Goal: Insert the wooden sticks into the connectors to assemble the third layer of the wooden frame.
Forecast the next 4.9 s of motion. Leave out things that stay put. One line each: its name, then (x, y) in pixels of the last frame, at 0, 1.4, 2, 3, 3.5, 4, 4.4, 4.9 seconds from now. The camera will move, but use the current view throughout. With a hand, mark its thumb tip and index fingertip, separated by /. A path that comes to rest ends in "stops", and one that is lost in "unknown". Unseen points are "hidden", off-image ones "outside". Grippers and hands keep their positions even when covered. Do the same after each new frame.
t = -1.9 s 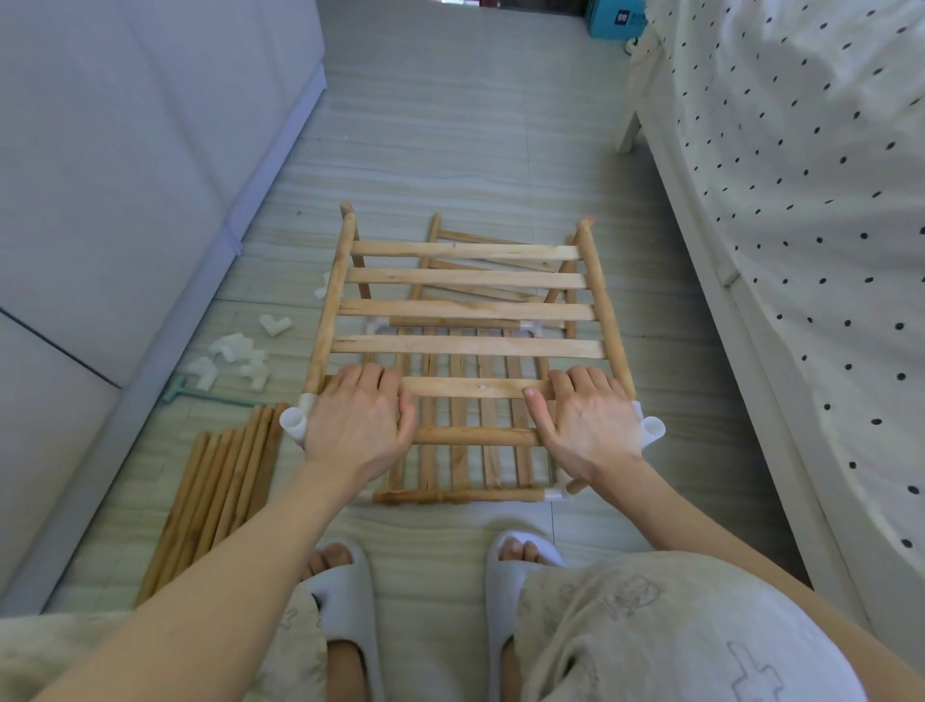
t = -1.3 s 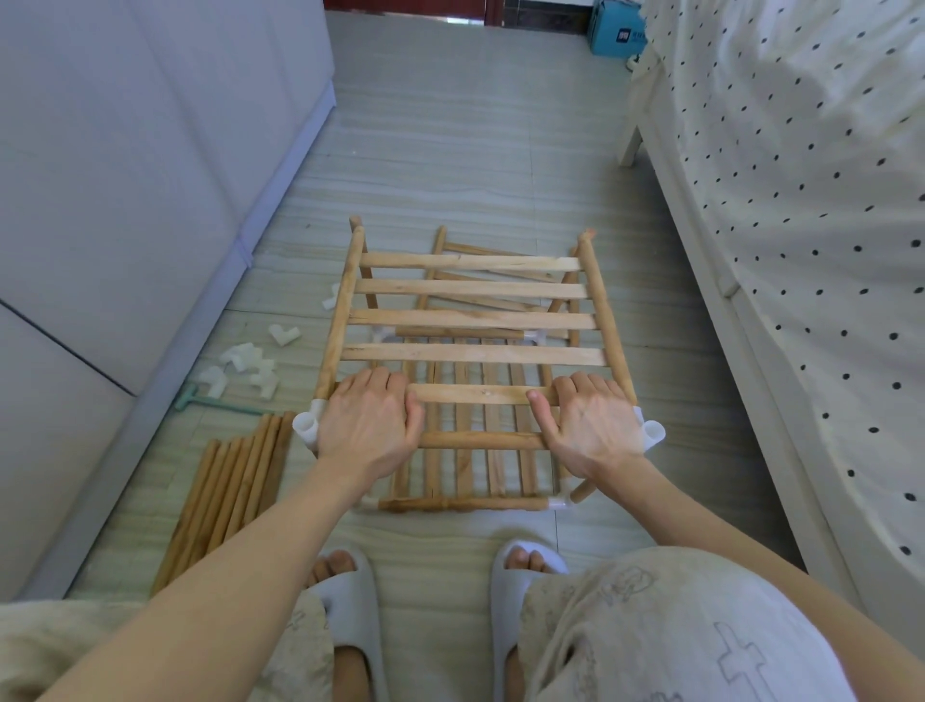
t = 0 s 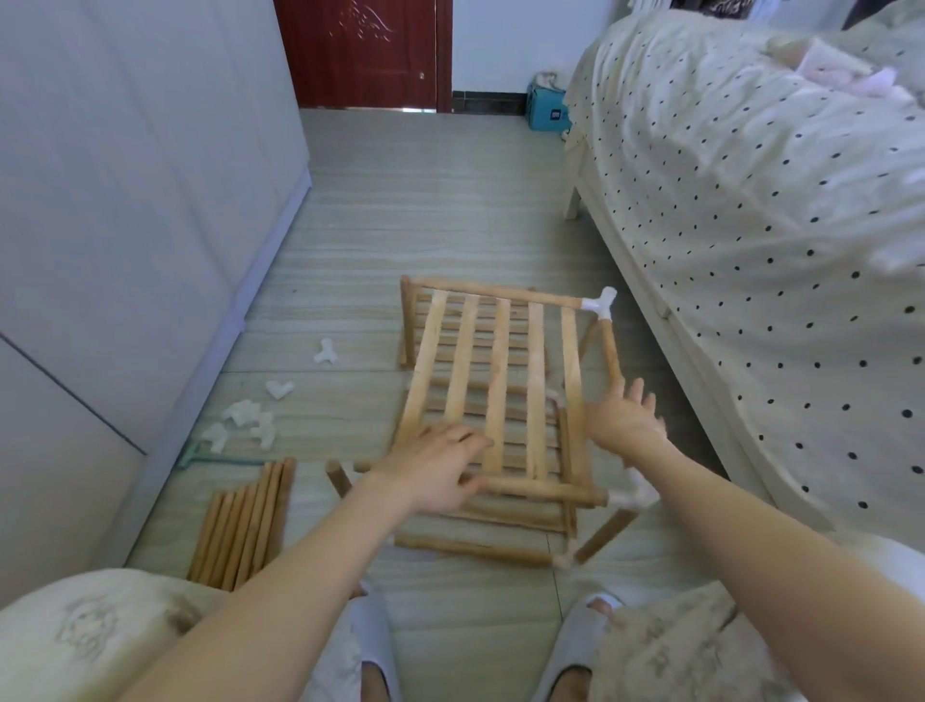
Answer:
slatted wooden rack frame: (499, 412) (514, 391) (517, 375) (536, 373) stops
white plastic corner connector: (263, 430) (263, 430) (263, 430) (263, 430) (263, 430) (301, 433) (336, 372) (377, 400)
left hand: (492, 473)/(495, 431) (435, 424)/(441, 397) (404, 447)/(391, 384) (301, 394)/(307, 379) (271, 450)/(256, 425) (292, 421)/(296, 414) (331, 381)/(329, 351) (372, 407)/(382, 371)
right hand: (589, 404)/(619, 374) (611, 453)/(635, 431) (625, 399)/(655, 373) (375, 369)/(380, 348) (340, 374)/(352, 370) (336, 354)/(346, 357) (376, 376)/(371, 370) (382, 419)/(385, 421)

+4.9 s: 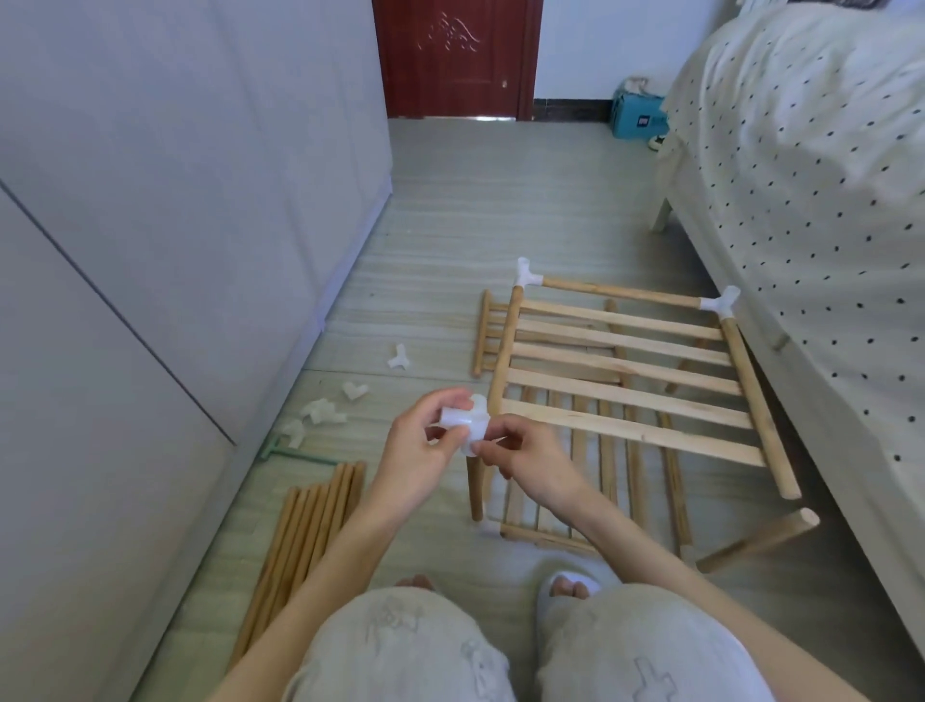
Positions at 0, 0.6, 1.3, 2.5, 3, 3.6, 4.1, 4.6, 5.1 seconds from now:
white plastic corner connector: (467, 421) (478, 412) (476, 433) (486, 423) (476, 435) (479, 433) (479, 443) stops
left hand: (460, 428)/(477, 393) (463, 410)/(467, 405) (469, 427)/(486, 432) (480, 429)/(477, 389) (476, 446)/(479, 414) (480, 443)/(487, 413) (476, 458)/(480, 427) (476, 460)/(488, 426) (466, 424)/(472, 441)
right hand: (470, 442)/(474, 445) (489, 430)/(487, 418) (493, 430)/(493, 426) (503, 405)/(496, 395) (503, 425)/(494, 421) (495, 438)/(489, 426) (495, 450)/(483, 436) (495, 458)/(491, 445) (498, 456)/(483, 440)

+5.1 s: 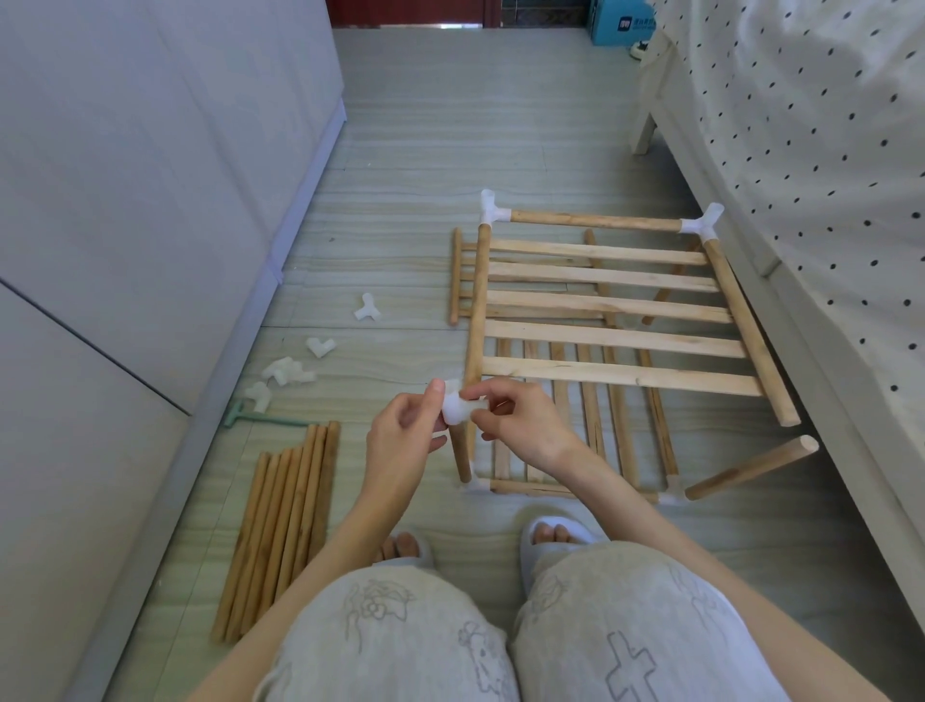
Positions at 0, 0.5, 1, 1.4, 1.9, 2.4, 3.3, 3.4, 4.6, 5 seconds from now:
left hand: (436, 382)/(444, 400) (449, 394)/(449, 395) (444, 393)/(447, 384) (487, 398)/(453, 385) (465, 399)/(450, 387) (460, 404)/(448, 389) (415, 327)/(444, 322) (444, 320)/(471, 319) (455, 315)/(475, 305) (453, 340)/(470, 326)
right hand: (475, 413)/(457, 397) (478, 413)/(462, 394) (472, 413)/(457, 403) (491, 388)/(491, 344) (463, 355)/(481, 351) (454, 364)/(468, 361) (472, 418)/(480, 347) (466, 439)/(479, 348) (445, 421)/(460, 358) (454, 430)/(463, 373)

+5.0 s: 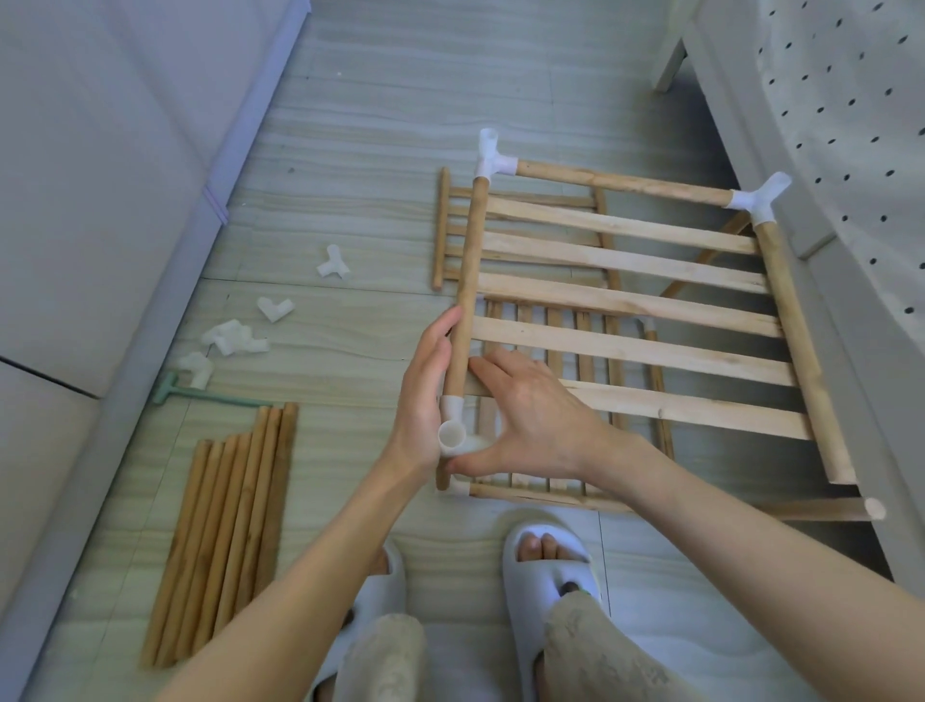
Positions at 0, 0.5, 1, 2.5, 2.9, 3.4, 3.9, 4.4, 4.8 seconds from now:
white plastic corner connector: (455, 431) (448, 430) (453, 436) (418, 356) (418, 356) (418, 356) (418, 356) (418, 356) (424, 361)
round wooden stick: (257, 499) (257, 499) (257, 499) (257, 499) (253, 515) (289, 460) (576, 361) (658, 435) (651, 456)
left hand: (444, 340)/(465, 315) (455, 337)/(453, 304) (472, 315)/(467, 339) (277, 457)/(285, 441) (275, 496)/(259, 486) (306, 452)/(303, 439) (543, 355)/(544, 340) (378, 346)/(384, 324) (405, 335)/(413, 321)
right hand: (440, 462)/(453, 377) (433, 457)/(452, 378) (436, 462)/(452, 371) (422, 383)/(436, 312) (441, 404)/(444, 322) (476, 357)/(462, 323) (561, 206)/(585, 272) (537, 386)/(541, 383) (540, 410)/(543, 405)

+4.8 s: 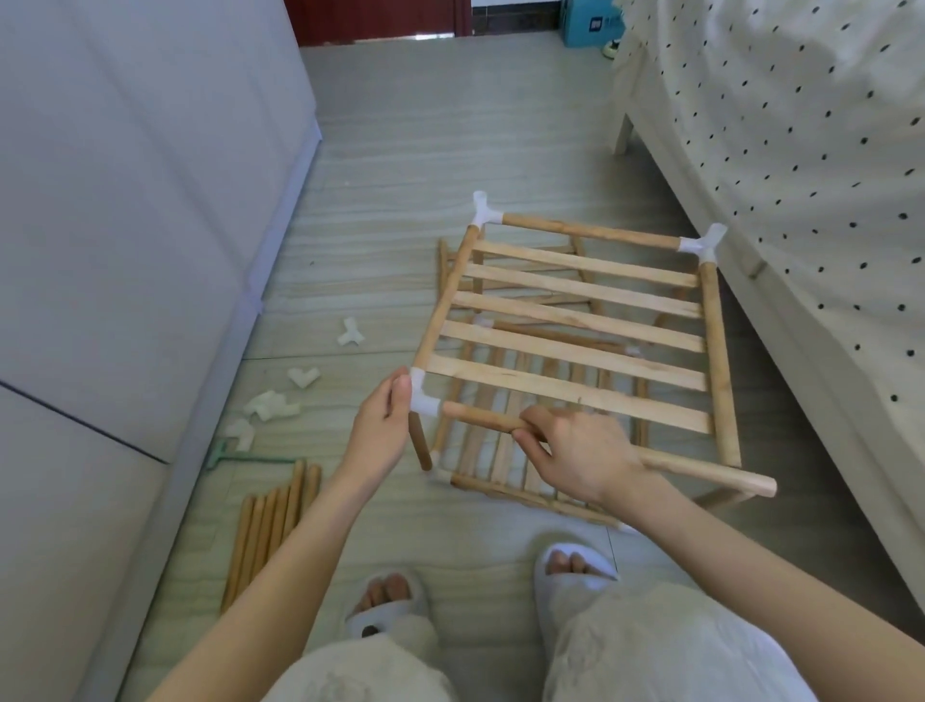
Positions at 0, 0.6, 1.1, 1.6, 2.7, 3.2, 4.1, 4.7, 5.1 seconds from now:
slatted wooden rack frame: (571, 347) (570, 347) (566, 339) (567, 345) (553, 354) stops
round wooden stick: (604, 447) (595, 441) (572, 444) (573, 446) (564, 443) stops
white plastic corner connector: (240, 433) (240, 433) (240, 433) (240, 433) (240, 433) (241, 427) (593, 312) (828, 419) (797, 462)
left hand: (402, 376)/(409, 366) (401, 384)/(411, 375) (401, 387)/(412, 372) (400, 392)/(411, 379) (272, 463)/(261, 439) (251, 437)/(254, 427) (582, 299)/(612, 242) (847, 406)/(887, 370) (746, 425)/(766, 398)
right hand: (512, 421)/(519, 420) (501, 425)/(506, 414) (483, 423)/(493, 443) (484, 435)/(504, 419) (377, 362)/(390, 369) (377, 354)/(405, 382) (619, 321)/(609, 294) (806, 436)/(838, 413) (781, 475)/(810, 465)

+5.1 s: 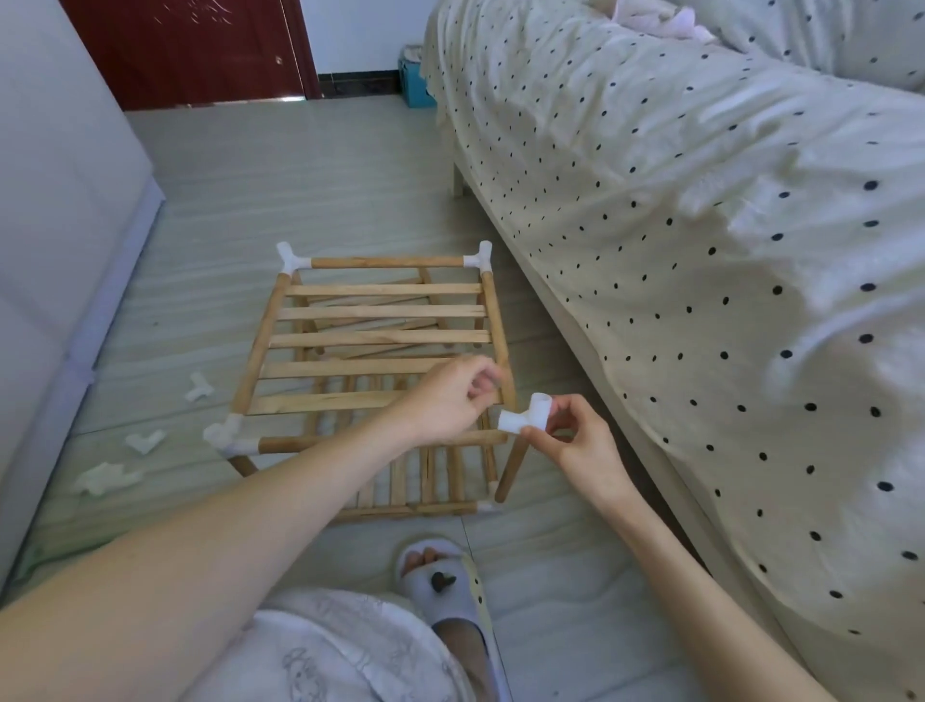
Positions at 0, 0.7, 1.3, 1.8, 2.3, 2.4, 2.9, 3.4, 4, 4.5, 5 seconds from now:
slatted wooden rack frame: (379, 369) (380, 370) (376, 364) (374, 364) (372, 362) (370, 364) (368, 362) (368, 361) (334, 351) (305, 352) (299, 352)
round wooden stick: (379, 440) (378, 442) (366, 433) (361, 433) (353, 431) (348, 431) (332, 436) (318, 433) (252, 402) (167, 388) (167, 388)
white plastic corner connector: (528, 415) (537, 426) (515, 425) (508, 426) (499, 433) (495, 439) (475, 452) (459, 459) (360, 449) (208, 475) (188, 473)
left hand: (492, 394)/(507, 372) (502, 449)/(488, 437) (499, 442)/(479, 432) (494, 436)/(495, 424) (478, 442)/(485, 436) (474, 445)/(477, 437) (452, 459)/(454, 454) (431, 459)/(451, 450) (379, 458)/(353, 450) (227, 450)/(229, 439) (202, 458)/(185, 430)
right hand: (520, 428)/(538, 416) (530, 434)/(545, 415) (512, 436)/(525, 421) (500, 444)/(514, 414) (499, 462)/(492, 458) (492, 465)/(485, 455) (472, 476)/(470, 459) (457, 488)/(449, 474) (395, 461)/(386, 452) (314, 421)/(303, 400) (268, 445)/(242, 434)

